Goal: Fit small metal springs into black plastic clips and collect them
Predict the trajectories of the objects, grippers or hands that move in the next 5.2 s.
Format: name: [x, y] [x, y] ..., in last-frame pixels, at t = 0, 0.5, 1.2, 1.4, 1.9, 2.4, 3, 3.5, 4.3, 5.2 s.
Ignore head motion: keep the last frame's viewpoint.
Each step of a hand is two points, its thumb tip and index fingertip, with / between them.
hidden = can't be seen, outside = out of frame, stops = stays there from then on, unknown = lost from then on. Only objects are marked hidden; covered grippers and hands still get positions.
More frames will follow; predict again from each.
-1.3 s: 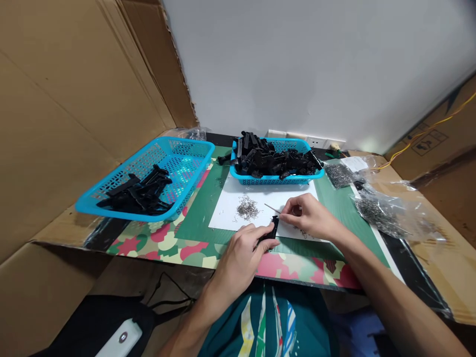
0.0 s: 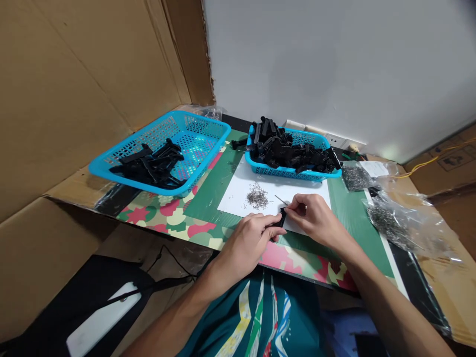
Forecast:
black plastic clip: [280, 220] [278, 217] [278, 217] [279, 217] [279, 217] [249, 191] [252, 191] [265, 198] [265, 206] [263, 201]
thin metal pick tool: [283, 201] [282, 201] [296, 192] [296, 191] [295, 191] [275, 196] [272, 199] hidden hidden [279, 199]
left hand: [274, 226]/[288, 225] [276, 224]/[287, 222] [274, 225]/[286, 218] [273, 226]/[285, 217] [278, 223]/[285, 225] [245, 197]/[249, 201] [257, 201]/[261, 205] [273, 213]/[269, 217] [273, 222]/[264, 235] [260, 215]/[263, 192]
right hand: [285, 209]/[291, 219] [291, 200]/[290, 202] [288, 197]/[292, 198] [285, 199]/[291, 202] [286, 201]/[284, 201] [280, 197]/[277, 198] [274, 199]/[276, 202] [267, 214]/[263, 215] [268, 221]/[262, 223] [273, 219]/[261, 220]

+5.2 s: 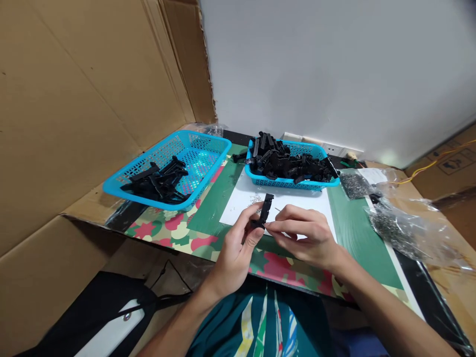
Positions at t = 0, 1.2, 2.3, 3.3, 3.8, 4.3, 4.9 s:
black plastic clip: [264, 212] [267, 215] [268, 225] [277, 227] [275, 228] [274, 226] [250, 166]
thin metal pick tool: [279, 210] [279, 211] [281, 210] [288, 200] [285, 205] [285, 208] [288, 202]
left hand: [261, 227]/[264, 204] [265, 229]/[266, 204] [269, 228]/[267, 224] [272, 231]/[274, 231] [273, 232]/[274, 231] [272, 231]/[275, 228] [256, 169]/[250, 166]
right hand: [274, 230]/[261, 232] [275, 236]/[262, 235] [282, 224]/[276, 223] [281, 213]/[281, 210] [277, 218]/[279, 222] [276, 221]/[279, 228] [291, 207]/[285, 208]

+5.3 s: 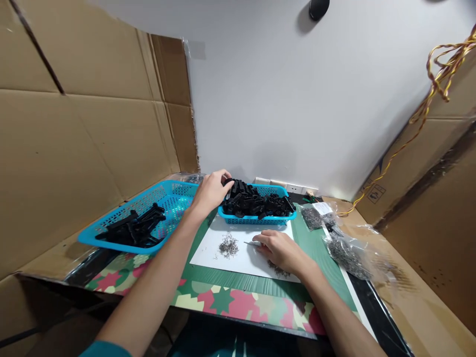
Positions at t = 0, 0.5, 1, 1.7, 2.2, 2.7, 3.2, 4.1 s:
black plastic clip: hidden hidden hidden [161, 211] [157, 195] [198, 199] [250, 246] [243, 246]
left hand: [234, 181]/[233, 180] [237, 178]/[235, 176] [182, 195]/[177, 194] [168, 217]/[162, 216] [169, 195]/[165, 197] [199, 200]/[193, 202] [249, 249]/[252, 251] [246, 249]/[251, 246]
right hand: [259, 247]/[255, 248] [260, 246]/[259, 250] [272, 236]/[270, 242] [283, 246]/[282, 248] [281, 244]/[282, 246] [283, 241]/[285, 244] [283, 240]/[281, 240] [258, 237]/[257, 237]

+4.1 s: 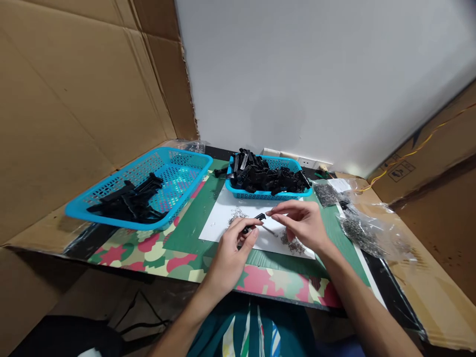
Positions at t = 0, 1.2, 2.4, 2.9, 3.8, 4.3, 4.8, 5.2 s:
black plastic clip: [254, 223] [251, 224] [254, 222] [257, 228] [261, 241] stops
thin metal pick tool: [271, 231] [271, 231] [271, 231] [268, 229] [263, 225] stops
left hand: [258, 227]/[262, 224] [256, 228]/[256, 229] [251, 225]/[250, 219] [258, 233]/[260, 230] [259, 252]/[264, 241] stops
right hand: [273, 216]/[271, 215] [258, 227]/[257, 228] [271, 218]/[268, 221] [265, 221]/[268, 226] [270, 233]/[272, 238] [267, 231]/[270, 237] [265, 231]/[265, 236] [267, 229]/[271, 228]

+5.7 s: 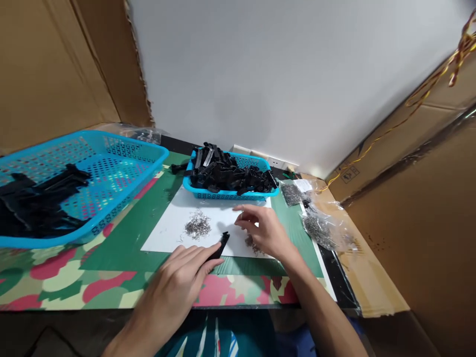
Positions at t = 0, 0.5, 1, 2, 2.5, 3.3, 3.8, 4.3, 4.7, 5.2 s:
black plastic clip: [220, 247] [220, 248] [219, 249] [202, 231] [186, 224] [187, 223] [188, 224] [189, 228] [191, 227] [194, 229]
left hand: [217, 258]/[224, 249] [215, 258]/[223, 250] [213, 255]/[226, 255] [198, 246]/[201, 240] [184, 239]/[184, 238] [192, 242]/[198, 240] [193, 241]/[198, 240] [195, 241]/[198, 243] [194, 241]/[197, 245] [197, 243]/[200, 246]
right hand: [239, 222]/[231, 217] [222, 228]/[230, 232] [222, 229]/[230, 234] [248, 217]/[245, 220] [214, 233]/[210, 236] [212, 229]/[209, 235] [215, 228]/[213, 232] [198, 235]/[202, 240] [199, 239]/[201, 241] [203, 240]/[201, 246]

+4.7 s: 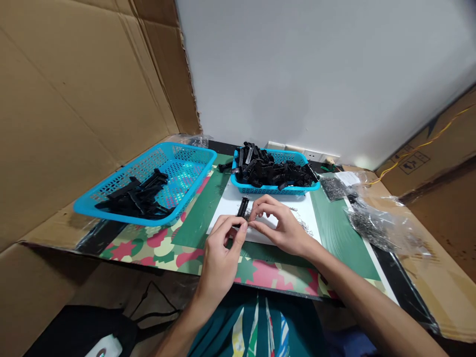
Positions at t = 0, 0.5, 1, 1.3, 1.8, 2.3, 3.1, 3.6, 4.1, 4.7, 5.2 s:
black plastic clip: [241, 212] [244, 214] [246, 213] [250, 214] [252, 215] [249, 218] [254, 218] [254, 217] stops
left hand: [245, 223]/[247, 228] [248, 226]/[250, 229] [244, 225]/[238, 211] [250, 229]/[249, 209] [250, 230]/[250, 211] [247, 226]/[251, 210] [252, 231]/[255, 212] [253, 231]/[251, 212] [252, 231]/[250, 212] [252, 231]/[251, 214] [249, 228]/[248, 211]
right hand: [250, 222]/[251, 224] [254, 223]/[252, 228] [260, 225]/[262, 233] [258, 227]/[258, 236] [255, 233]/[256, 240] [254, 229]/[250, 232] [258, 233]/[255, 238] [257, 233]/[260, 241] [258, 233]/[256, 238] [259, 234]/[254, 239] [259, 230]/[253, 232]

